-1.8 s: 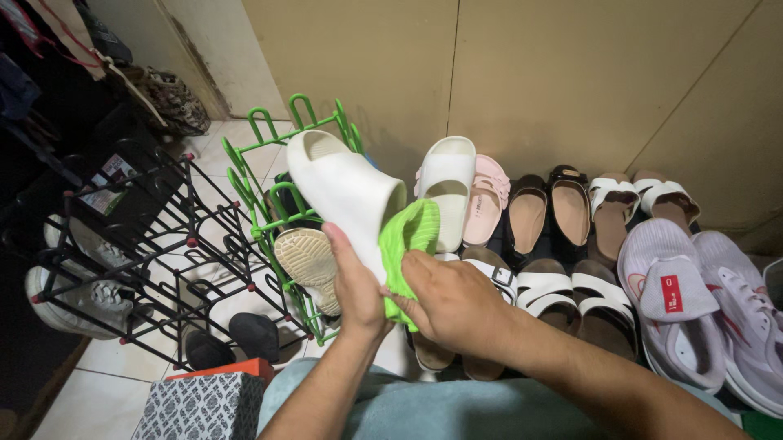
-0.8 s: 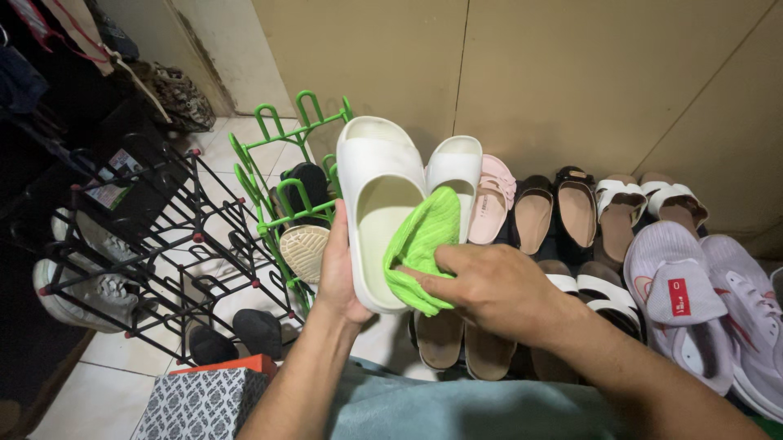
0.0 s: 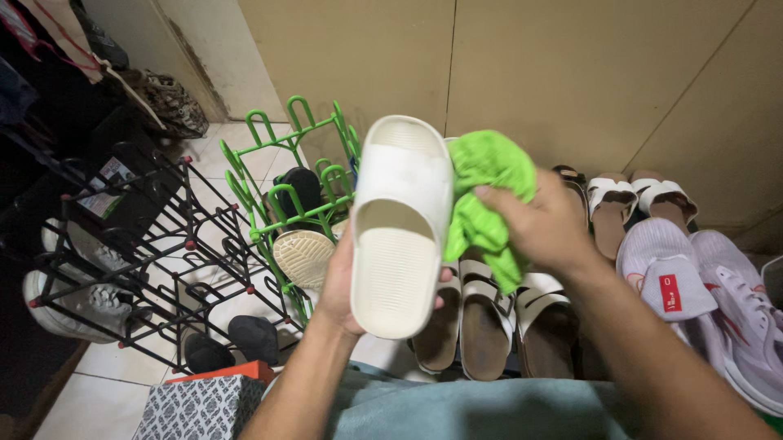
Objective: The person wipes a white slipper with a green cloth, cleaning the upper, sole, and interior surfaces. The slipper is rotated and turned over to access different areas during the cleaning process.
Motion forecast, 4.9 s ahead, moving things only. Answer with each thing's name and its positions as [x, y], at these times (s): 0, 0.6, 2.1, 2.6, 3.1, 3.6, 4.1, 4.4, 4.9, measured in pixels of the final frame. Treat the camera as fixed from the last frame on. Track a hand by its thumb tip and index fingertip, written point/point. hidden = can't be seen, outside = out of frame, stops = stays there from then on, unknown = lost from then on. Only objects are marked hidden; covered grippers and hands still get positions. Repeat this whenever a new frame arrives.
white slide slipper: [399, 226] [372, 213] [415, 222] [385, 228] [407, 244] [409, 249] [418, 248] [428, 254] [440, 251]
green cloth: [487, 198] [447, 243] [498, 163] [392, 214] [408, 197] [411, 200] [422, 199] [429, 194] [452, 191]
left hand: [351, 210]/[426, 211] [317, 214]/[385, 203] [370, 232]/[394, 207] [343, 229]/[386, 224] [411, 248]/[415, 234] [442, 283]/[419, 231] [441, 304]/[426, 251] [446, 310]/[427, 243] [439, 312]/[441, 243]
right hand: [481, 193]/[466, 182] [449, 249]/[433, 235] [489, 202]/[477, 176] [406, 299]/[379, 266] [429, 252]/[400, 217] [438, 260]/[406, 238] [438, 300]/[392, 277] [446, 258]/[414, 235] [488, 208]/[449, 177]

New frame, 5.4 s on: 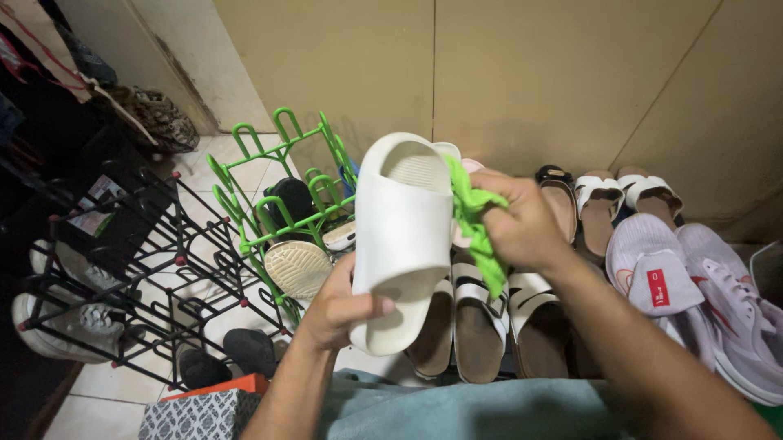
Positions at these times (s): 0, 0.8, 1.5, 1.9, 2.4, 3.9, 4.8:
white slide slipper: [404, 242] [380, 238] [391, 241] [424, 254] [416, 260] [403, 250] [331, 217]
green cloth: [475, 218] [464, 214] [470, 209] [456, 202] [431, 223] [423, 213] [372, 273]
left hand: [383, 308]/[410, 254] [365, 296]/[397, 240] [374, 302]/[408, 242] [409, 307]/[431, 252] [404, 308]/[426, 244] [398, 285]/[413, 232] [304, 235]/[361, 217]
right hand: [481, 204]/[454, 197] [491, 204]/[470, 190] [466, 208]/[461, 198] [454, 219]/[443, 198] [425, 259]/[417, 231] [424, 267]/[403, 220] [390, 343]/[360, 296]

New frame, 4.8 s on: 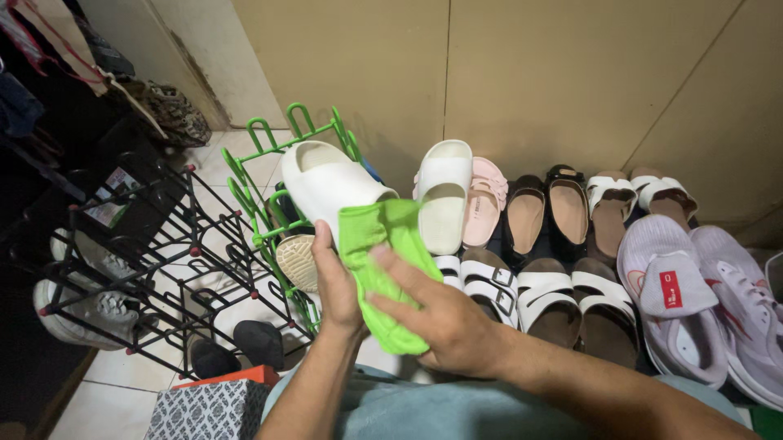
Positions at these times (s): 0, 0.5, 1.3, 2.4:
white slide slipper: [345, 210] [359, 221] [355, 220] [339, 230]
green cloth: [385, 266] [434, 280] [400, 266] [403, 272]
left hand: [318, 228]/[374, 211] [340, 239]/[376, 219] [334, 242]/[371, 222] [293, 224]/[342, 198]
right hand: [402, 336]/[373, 288] [419, 242]/[406, 246] [414, 311]/[397, 275] [414, 322]/[410, 306]

